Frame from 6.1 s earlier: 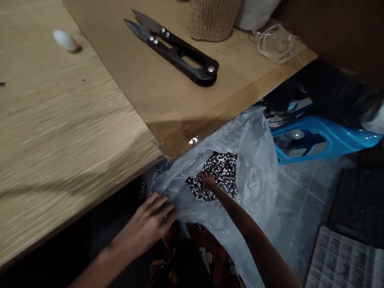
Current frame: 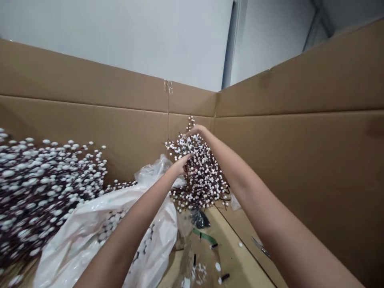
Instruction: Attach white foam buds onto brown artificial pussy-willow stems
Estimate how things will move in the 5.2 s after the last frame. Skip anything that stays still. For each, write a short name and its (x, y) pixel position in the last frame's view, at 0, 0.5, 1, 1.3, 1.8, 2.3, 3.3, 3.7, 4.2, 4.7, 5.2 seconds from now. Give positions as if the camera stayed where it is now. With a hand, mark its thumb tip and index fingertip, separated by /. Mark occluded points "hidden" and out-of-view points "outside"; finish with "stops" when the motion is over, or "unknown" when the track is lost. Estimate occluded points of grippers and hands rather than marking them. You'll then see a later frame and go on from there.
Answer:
bunch of pussy-willow stems: (190, 146) (193, 160) (196, 166) hidden hidden hidden hidden hidden hidden hidden hidden
brown stem with a few white buds: hidden hidden hidden hidden hidden hidden hidden hidden (188, 142) (174, 145) (186, 155)
left hand: (195, 155)/(196, 160) (200, 168)/(199, 174) (197, 173)/(195, 172) (202, 176)/(198, 174) (199, 179)/(195, 175) (198, 182)/(195, 179) outside outside outside (171, 187)/(171, 173) (166, 192)/(179, 196)

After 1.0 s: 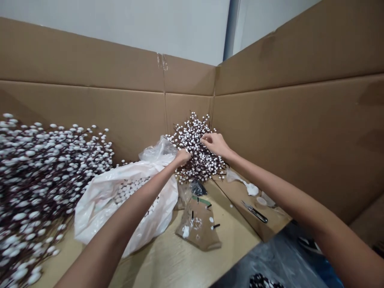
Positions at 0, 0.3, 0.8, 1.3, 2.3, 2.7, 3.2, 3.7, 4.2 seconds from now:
brown stem with a few white buds: hidden hidden hidden hidden hidden hidden (184, 121) (168, 122) (179, 130)
left hand: (195, 150)/(193, 150) (200, 154)/(197, 152) (197, 156)/(194, 152) (196, 158)/(193, 156) (139, 266)/(143, 262) (129, 262)/(137, 258) (122, 256)/(130, 254) (168, 159)/(169, 149) (162, 160)/(174, 163)
right hand: (202, 140)/(202, 145) (215, 160)/(217, 171) (241, 184)/(247, 184) (222, 187)/(224, 191) (184, 165)/(185, 169) (193, 144)/(191, 146) (190, 128)/(188, 131) (182, 150)/(181, 148) (194, 165)/(193, 160)

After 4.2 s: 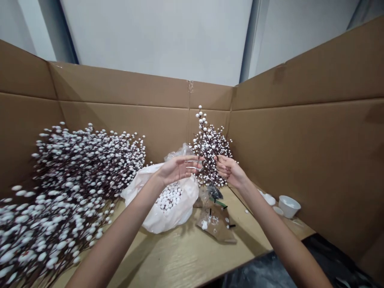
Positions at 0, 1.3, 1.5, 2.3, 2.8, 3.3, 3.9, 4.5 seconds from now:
brown stem with a few white buds: (207, 138) (193, 138) (195, 140) (243, 142) (243, 156) (212, 149) (162, 178) (159, 180)
left hand: (196, 157)/(203, 160) (194, 175)/(192, 182) (198, 174)/(195, 181) (206, 157)/(206, 159) (214, 145)/(213, 142) (211, 201)/(212, 206) (169, 216)/(170, 221) (166, 215)/(167, 219)
right hand: (217, 164)/(216, 161) (216, 167)/(214, 166) (216, 170)/(214, 167) (241, 167)/(236, 168) (243, 177)/(238, 178) (209, 181)/(207, 183) (164, 192)/(163, 194) (167, 204)/(172, 207)

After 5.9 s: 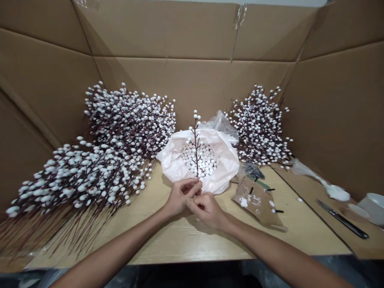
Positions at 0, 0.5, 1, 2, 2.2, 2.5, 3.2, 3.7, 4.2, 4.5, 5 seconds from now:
brown stem with a few white buds: (196, 146) (196, 147) (196, 147) (196, 147) (196, 147) (197, 146) (200, 146) (202, 145) (210, 147) (213, 147) (221, 166)
left hand: (203, 185)/(201, 189) (204, 184)/(201, 189) (204, 186)/(201, 189) (204, 185)/(200, 191) (203, 185)/(201, 190) (204, 185)/(201, 190) (203, 185)/(203, 191) (204, 187)/(204, 191) (206, 190)/(208, 197) (206, 191)/(209, 196) (198, 188)/(215, 191)
right hand: (186, 201)/(201, 215) (186, 200)/(200, 215) (186, 201)/(200, 216) (185, 201)/(200, 215) (184, 201)/(200, 215) (185, 201)/(201, 214) (184, 203)/(199, 215) (185, 202)/(200, 214) (244, 96)/(239, 98) (231, 95)/(228, 100) (226, 98)/(229, 107)

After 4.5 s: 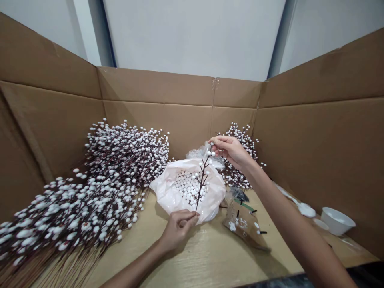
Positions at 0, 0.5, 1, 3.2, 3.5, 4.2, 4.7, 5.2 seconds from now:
brown stem with a few white buds: (202, 176) (207, 191) (209, 202) (242, 224) (247, 228) (185, 179) (197, 171) (196, 173)
left hand: (199, 216)/(202, 221) (192, 211)/(205, 214) (221, 157)/(223, 168) (236, 181)/(231, 181) (239, 180)/(238, 180) (189, 138)/(191, 145) (179, 172)/(174, 174) (196, 208)/(191, 209)
right hand: (211, 141)/(210, 144) (207, 148)/(210, 152) (212, 142)/(220, 148) unknown

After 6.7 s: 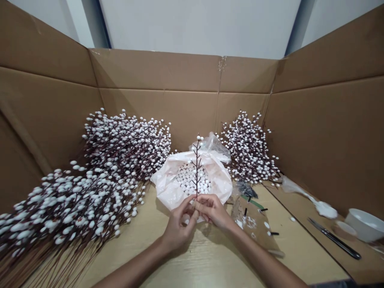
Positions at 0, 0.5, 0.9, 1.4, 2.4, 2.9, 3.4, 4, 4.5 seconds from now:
brown stem with a few white buds: (197, 168) (195, 168) (194, 168) (191, 166) (188, 166) (189, 169) (189, 168) (189, 167) (199, 169)
small black applicator stick: (275, 234) (275, 234) (275, 234) (275, 234) (252, 198) (198, 181) (199, 182) (201, 179) (218, 166)
left hand: (199, 211)/(199, 196) (198, 212)/(198, 196) (197, 212)/(196, 197) (199, 212)/(196, 204) (198, 211)/(196, 205) (197, 208)/(195, 204) (198, 207)/(195, 205) (198, 208)/(195, 205) (197, 212)/(199, 207)
right hand: (193, 203)/(195, 210) (192, 206)/(195, 214) (192, 206)/(191, 206) (276, 214)/(273, 216) (255, 196)/(257, 197) (203, 183)/(198, 184) (205, 184)/(198, 185) (208, 183)/(202, 182) (223, 171)/(220, 166)

